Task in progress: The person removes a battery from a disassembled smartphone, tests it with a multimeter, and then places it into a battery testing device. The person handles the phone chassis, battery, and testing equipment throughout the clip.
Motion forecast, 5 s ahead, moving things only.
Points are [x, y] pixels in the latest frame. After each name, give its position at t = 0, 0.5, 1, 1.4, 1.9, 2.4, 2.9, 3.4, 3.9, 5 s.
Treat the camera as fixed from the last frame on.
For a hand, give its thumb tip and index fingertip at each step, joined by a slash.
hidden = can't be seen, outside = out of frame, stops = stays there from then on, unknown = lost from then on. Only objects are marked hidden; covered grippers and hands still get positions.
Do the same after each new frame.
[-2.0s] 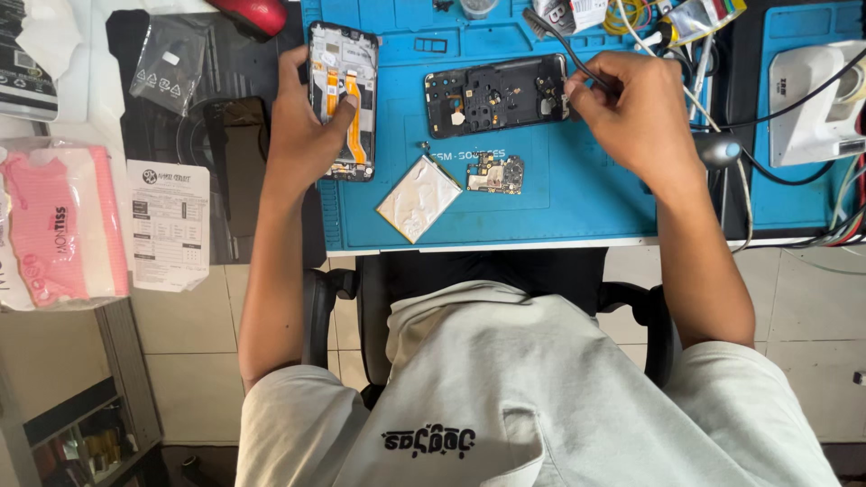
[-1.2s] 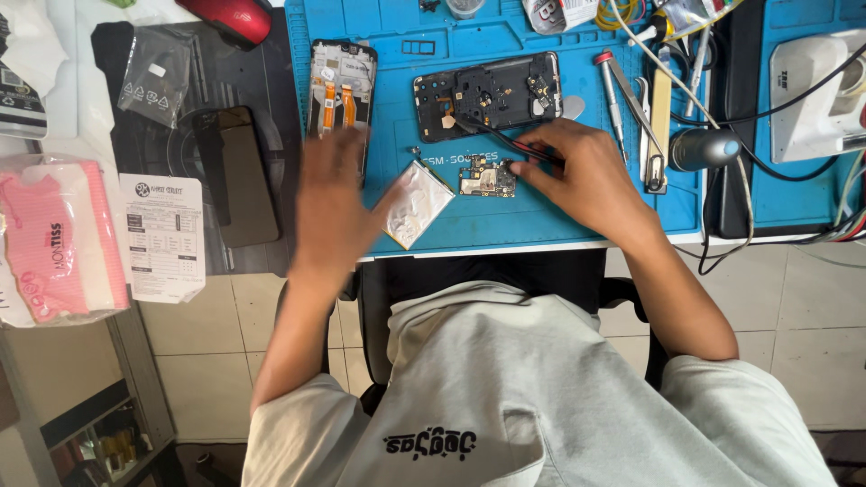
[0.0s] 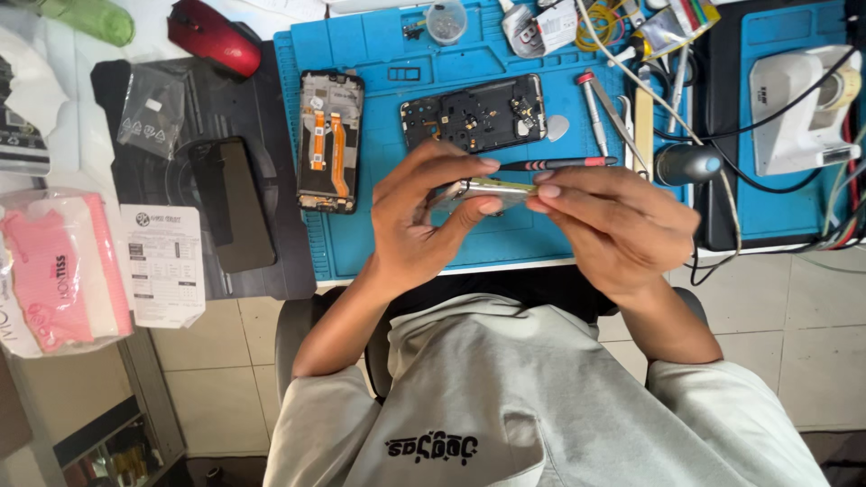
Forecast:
silver phone battery: [495, 189] [504, 193] [511, 198] [512, 182] [502, 159] [500, 136] [516, 174] [601, 123] [549, 153] [458, 144]
phone chassis with orange flex cables: [330, 141] [330, 141] [330, 141] [330, 141] [330, 141] [330, 141] [330, 141] [325, 139] [339, 140] [433, 105]
left hand: [500, 206]/[487, 164] [521, 209]/[502, 175] [518, 216]/[504, 196] [512, 219]/[497, 203] [493, 194]/[474, 183] [488, 164]/[478, 160] [502, 167]/[495, 152] [346, 158]/[256, 115] [332, 142]/[309, 136] [427, 158]/[411, 115]
right hand: [532, 202]/[550, 182] [557, 186]/[571, 168] [549, 185]/[555, 179] [534, 189]/[544, 183] [531, 187]/[550, 173] [539, 151]/[529, 148] [524, 182]/[557, 146] [607, 133]/[585, 89] [534, 173]/[523, 116] [484, 174]/[501, 150]

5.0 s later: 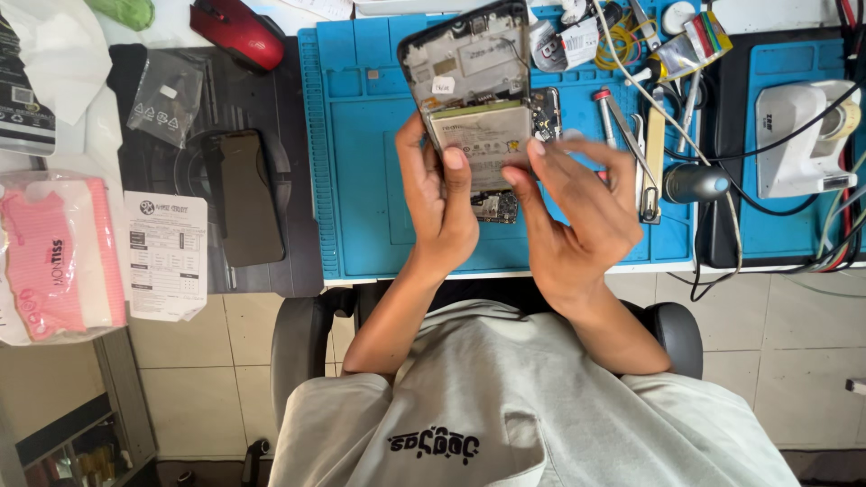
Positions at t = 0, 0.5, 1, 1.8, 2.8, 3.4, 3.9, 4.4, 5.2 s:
silver phone battery: [483, 145] [494, 141] [494, 118] [488, 148] [466, 136] [369, 147] stops
phone chassis with orange flex cables: [472, 103] [489, 102] [489, 80] [487, 112] [461, 104] [349, 129] [343, 123] stops
left hand: [455, 156]/[439, 113] [469, 152]/[458, 122] [499, 157]/[471, 89] [450, 130]/[470, 121] [432, 115]/[449, 109] [346, 140]/[335, 132] [345, 135]/[334, 123] [353, 139]/[336, 129] [352, 151]/[335, 137]
right hand: [511, 175]/[534, 152] [515, 158]/[553, 121] [526, 151]/[550, 102] [512, 132]/[557, 72] [472, 148]/[489, 90] [386, 142]/[386, 119] [389, 135]/[385, 106] [389, 140]/[390, 119] [397, 138]/[386, 124]

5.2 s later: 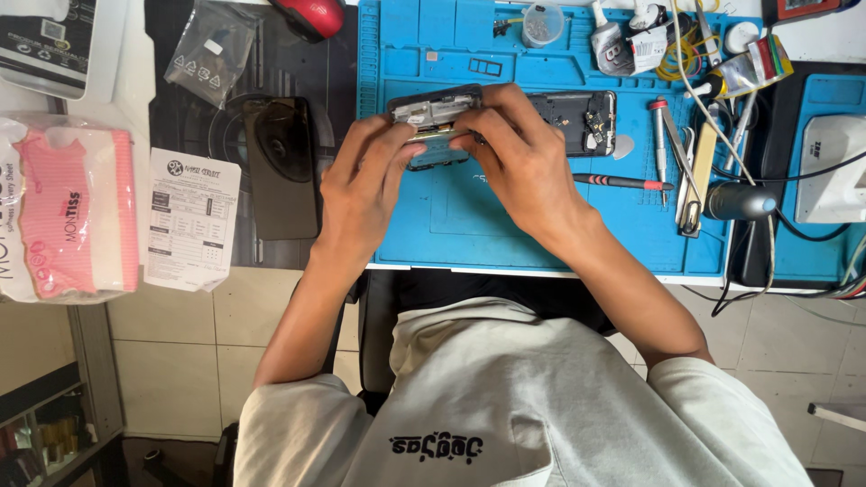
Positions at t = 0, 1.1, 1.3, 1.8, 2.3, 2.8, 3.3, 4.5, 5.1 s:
silver phone battery: [436, 145] [440, 168] [444, 183] [512, 212] [567, 236] [589, 287] [582, 246] [436, 160] [438, 164]
phone chassis with orange flex cables: [434, 123] [438, 136] [433, 124] [431, 144] [455, 159] [455, 159] [455, 159] [433, 151] [443, 150]
left hand: [418, 145]/[407, 129] [441, 188]/[409, 140] [416, 192]/[403, 129] [409, 138]/[401, 122] [460, 161]/[427, 118] [621, 313]/[606, 265] [619, 247]/[600, 232] [406, 131]/[394, 138] [420, 137]/[407, 133]
right hand: [465, 138]/[463, 123] [478, 172]/[474, 162] [482, 180]/[480, 176] [564, 237]/[611, 229] [631, 260]/[753, 250] [646, 281]/[748, 261] [625, 244]/[647, 228] [445, 156]/[457, 130] [446, 163]/[469, 126]

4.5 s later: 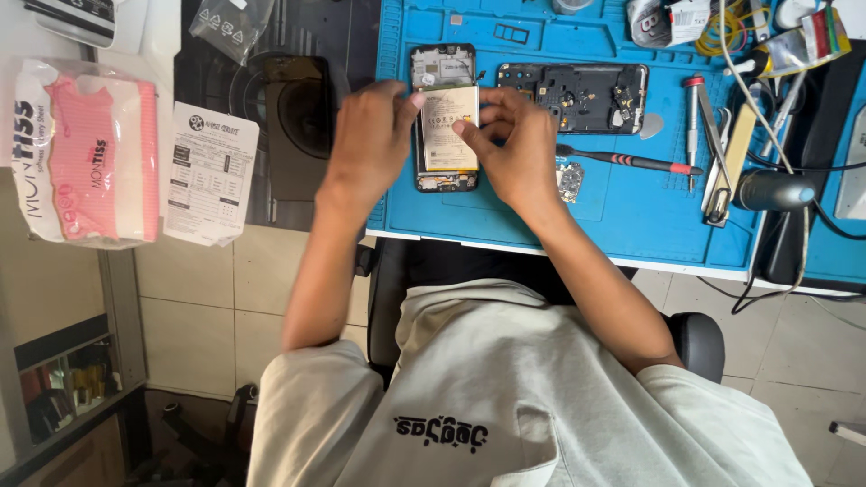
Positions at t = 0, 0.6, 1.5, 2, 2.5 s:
silver phone battery: [449, 129] [451, 133] [505, 131] [503, 116] [514, 124]
phone chassis with orange flex cables: [445, 116] [455, 116] [502, 98] [491, 78] [507, 83]
left hand: [420, 96]/[408, 105] [435, 105]/[422, 101] [483, 134]/[458, 104] [476, 111]/[450, 78] [481, 125]/[460, 87]
right hand: [458, 125]/[473, 99] [459, 132]/[484, 95] [516, 138]/[557, 120] [559, 152]/[559, 113] [571, 160]/[575, 125]

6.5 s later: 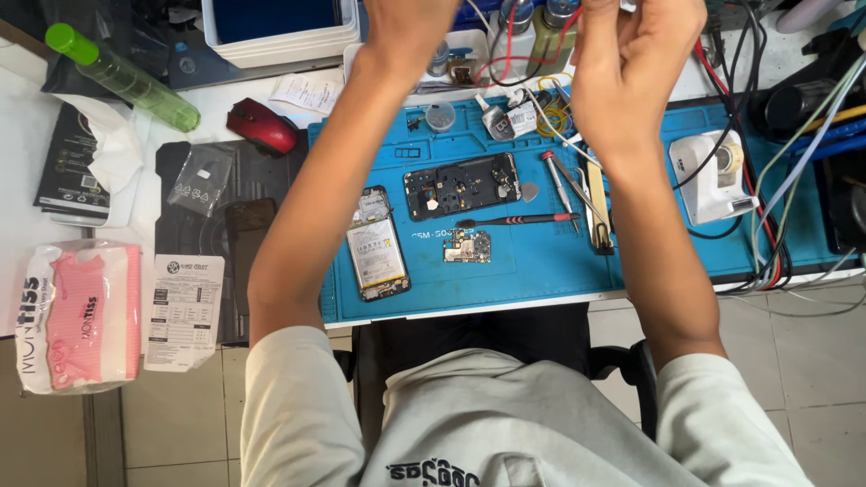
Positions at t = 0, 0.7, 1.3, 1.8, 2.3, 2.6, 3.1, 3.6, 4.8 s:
red multimeter probe: [574, 18] hidden hidden [457, 124] [402, 150] [343, 115] [322, 87] [335, 100] [367, 139]
black multimeter probe: hidden hidden hidden hidden [348, 269] [348, 187] [359, 157] [420, 161] [412, 184]

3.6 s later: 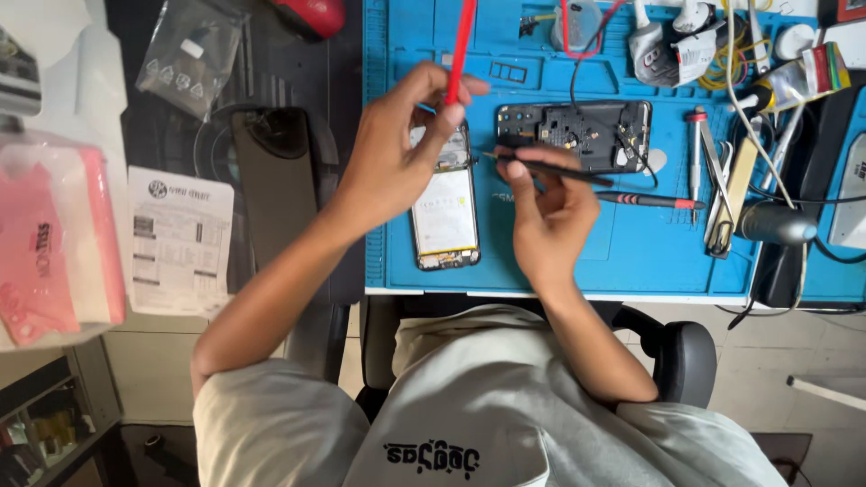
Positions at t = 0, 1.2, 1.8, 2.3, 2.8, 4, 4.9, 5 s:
red multimeter probe: [460, 57] [473, 97] [470, 103] [470, 113] [468, 112] [467, 106] [466, 98] [466, 98]
black multimeter probe: [552, 169] [534, 202] [530, 207] [533, 208] [531, 207] [528, 206] stops
left hand: [459, 113]/[456, 106] [476, 138]/[469, 124] [478, 143]/[468, 130] stops
right hand: [514, 164]/[520, 151] [496, 186]/[505, 180] [495, 191]/[503, 182] [496, 191]/[504, 183] [494, 191]/[502, 182] stops

